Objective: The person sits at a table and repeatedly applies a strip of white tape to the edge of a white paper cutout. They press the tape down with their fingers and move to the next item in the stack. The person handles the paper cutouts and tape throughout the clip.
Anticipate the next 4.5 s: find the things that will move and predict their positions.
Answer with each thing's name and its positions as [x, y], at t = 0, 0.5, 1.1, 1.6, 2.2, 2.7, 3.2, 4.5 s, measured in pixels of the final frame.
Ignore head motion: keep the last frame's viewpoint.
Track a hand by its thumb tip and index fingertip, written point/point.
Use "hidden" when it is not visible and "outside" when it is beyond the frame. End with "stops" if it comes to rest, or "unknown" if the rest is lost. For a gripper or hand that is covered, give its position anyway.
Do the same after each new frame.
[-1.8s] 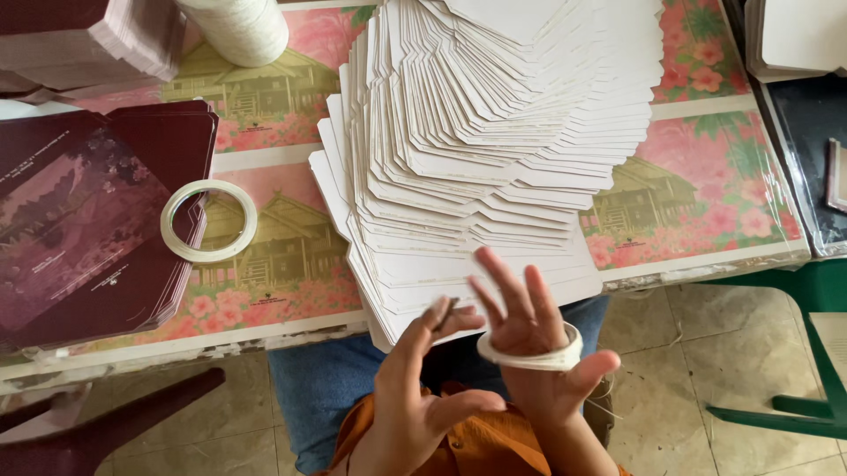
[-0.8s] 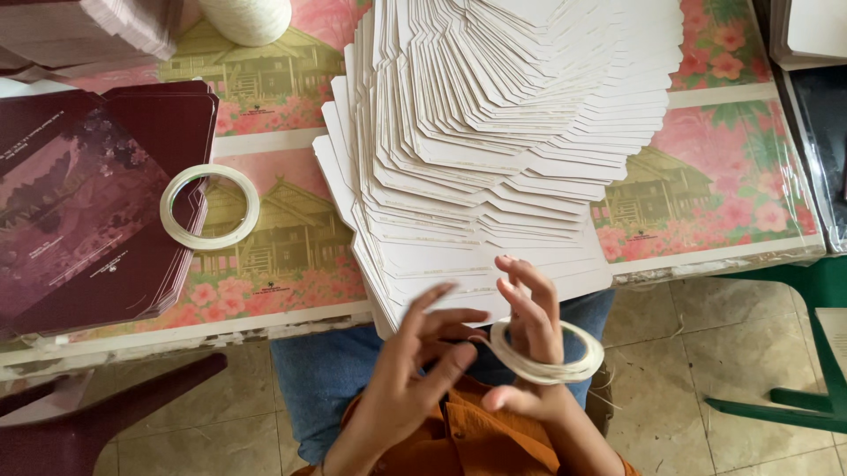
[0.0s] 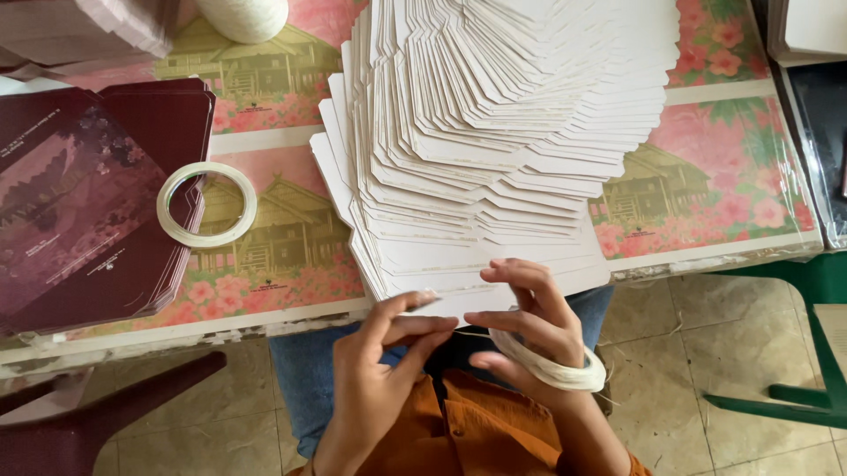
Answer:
white tape roll: [551, 357] [536, 346] [533, 355] [596, 333] [598, 340] [564, 318] [549, 341] [569, 328]
small metal blade: [423, 303] [392, 273] [391, 273] [392, 272] [504, 276] [459, 218] [476, 277] [411, 261]
left hand: [447, 335]/[432, 298] [409, 323]/[389, 268] [417, 328]/[390, 269] [413, 328]/[392, 270] [491, 294]/[504, 268] [432, 248]/[454, 215] [444, 316]/[478, 276] [406, 312]/[408, 257]
right hand: [476, 361]/[470, 318] [452, 327]/[465, 331] [456, 323]/[461, 319] [518, 305]/[531, 306] [526, 293]/[540, 294] [507, 265]/[513, 264] [499, 289]/[499, 287] [505, 287]/[515, 291]

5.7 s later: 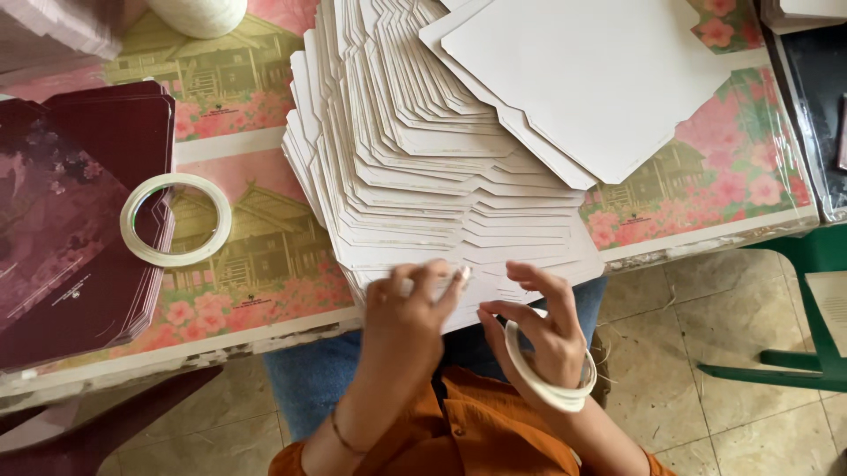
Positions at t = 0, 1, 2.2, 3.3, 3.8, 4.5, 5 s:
white tape roll: [549, 360] [566, 326] [535, 357] [574, 332] [564, 319] [555, 358] [491, 372]
small metal blade: [464, 278] [416, 262] [423, 252] [456, 256] [462, 220] [451, 267] [390, 265]
left hand: [422, 297]/[461, 274] [418, 310]/[404, 261] [391, 291]/[413, 251] [457, 305]/[446, 254] [434, 248]/[456, 224] [415, 291]/[445, 262] [414, 330]/[387, 264]
right hand: [485, 309]/[485, 306] [497, 291]/[509, 295] [461, 325]/[462, 307] [501, 295]/[517, 300] [499, 270]/[511, 274] [495, 311]/[494, 299] [420, 328]/[429, 327]

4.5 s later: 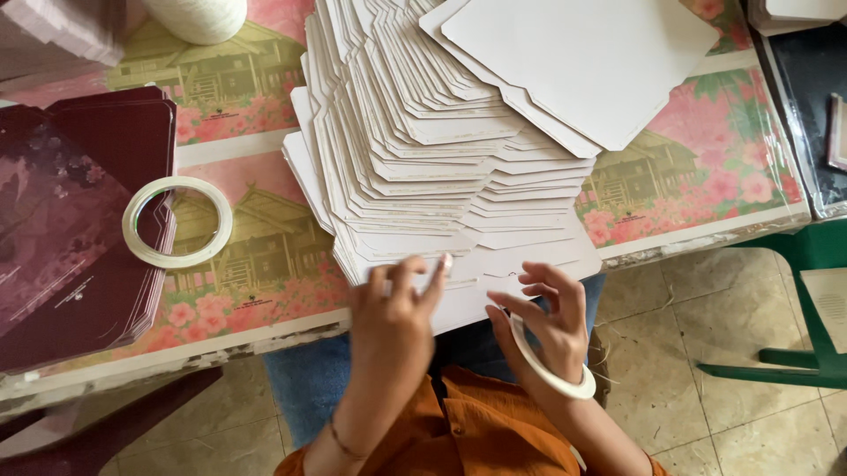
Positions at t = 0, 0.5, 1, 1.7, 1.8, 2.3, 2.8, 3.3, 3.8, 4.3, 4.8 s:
white tape roll: [552, 353] [489, 368] [568, 333] [559, 321] [557, 326] [531, 358] [508, 361] [573, 331] [579, 324] [564, 324] [551, 357]
small metal blade: [449, 266] [389, 264] [406, 268] [455, 268] [462, 282] [423, 264] [402, 276] [417, 267] [463, 234] [464, 286] [428, 267]
left hand: [413, 290]/[442, 260] [413, 328]/[385, 263] [409, 331]/[404, 267] [434, 290]/[454, 259] [430, 309]/[462, 277] [393, 306]/[413, 264] [409, 331]/[402, 274] [427, 325]/[415, 265] [434, 266]/[455, 233] [440, 313]/[465, 281] [395, 307]/[420, 266]
right hand: [492, 308]/[491, 296] [418, 325]/[427, 325] [499, 300]/[512, 302] [500, 278]/[498, 277] [501, 281]/[503, 284] [461, 331]/[461, 320] [428, 336]/[428, 324] [506, 300]/[519, 306] [513, 277]/[521, 281] [495, 283]/[503, 288] [478, 325]/[479, 316]

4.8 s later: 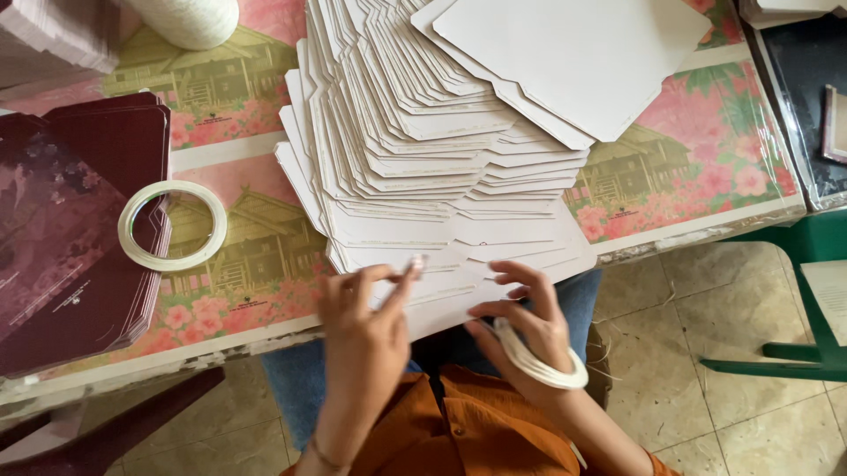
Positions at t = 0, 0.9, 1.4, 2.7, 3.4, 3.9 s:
white tape roll: [543, 353] [578, 327] [575, 327] [497, 364] [579, 335] [547, 329]
small metal blade: [421, 266] [410, 281] [457, 234] [397, 283] [464, 249] [464, 279]
left hand: [389, 306]/[412, 265] [406, 332]/[408, 281] [428, 271]/[452, 234] [397, 335]/[398, 284] [419, 280]/[459, 240] [434, 302]/[463, 276]
right hand: [470, 322]/[471, 313] [503, 297]/[517, 302] [503, 279]/[518, 279] [418, 344]/[428, 305] [511, 286]/[518, 288] [490, 285]/[491, 287]

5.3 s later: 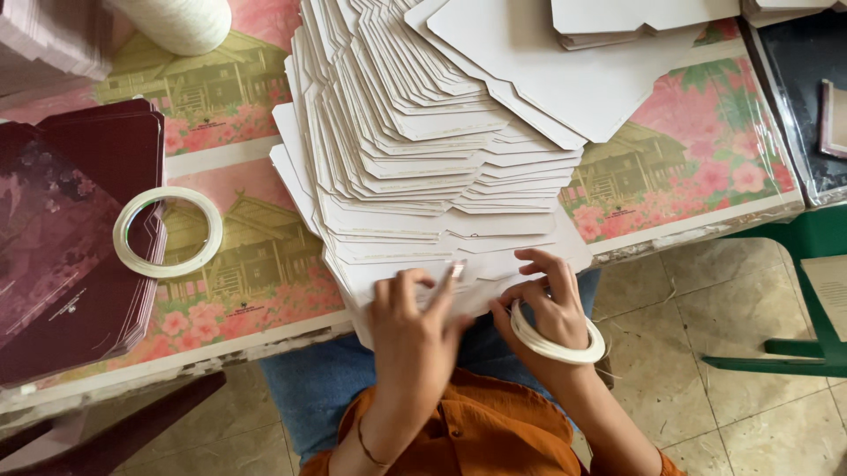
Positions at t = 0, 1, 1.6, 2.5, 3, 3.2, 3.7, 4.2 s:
white tape roll: [557, 329] [534, 354] [509, 355] [545, 312] [538, 348] [509, 351] [509, 356] [555, 338]
small metal blade: [459, 270] [440, 274] [394, 287] [441, 219] [466, 275] [396, 271] [388, 283] [471, 280]
left hand: [469, 315]/[452, 264] [406, 297]/[436, 270] [395, 338]/[393, 285] [409, 249]/[437, 220] [440, 298]/[460, 273] [383, 312]/[389, 270] [398, 335]/[386, 279] [472, 319]/[466, 275]
right hand: [497, 299]/[507, 303] [467, 324]/[467, 314] [432, 339]/[433, 318] [485, 274]/[488, 268] [483, 311]/[483, 310] [438, 333]/[439, 322] [435, 338]/[440, 326] [494, 297]/[504, 303]

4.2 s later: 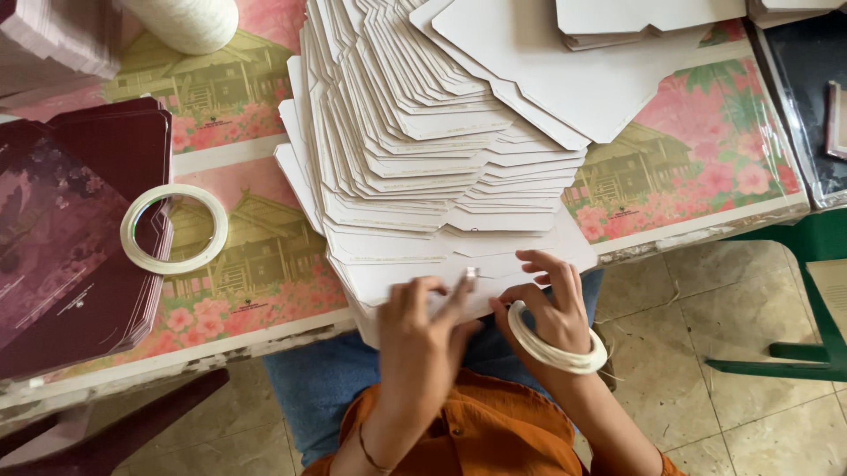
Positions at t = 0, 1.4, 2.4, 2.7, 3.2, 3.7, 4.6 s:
white tape roll: [557, 337] [483, 361] [598, 329] [595, 323] [597, 335] [561, 324] [485, 364]
small metal blade: [474, 279] [392, 288] [418, 262] [447, 245] [481, 261] [457, 281] [388, 282]
left hand: [474, 317]/[468, 274] [396, 335]/[392, 284] [433, 328]/[415, 260] [464, 313]/[439, 242] [443, 298]/[478, 257] [427, 315]/[456, 277] [401, 335]/[386, 278]
right hand: [497, 296]/[506, 301] [409, 329]/[419, 332] [517, 301]/[526, 300] [514, 306]/[520, 303] [519, 292]/[530, 292] [494, 284]/[495, 284] [415, 331]/[419, 333]

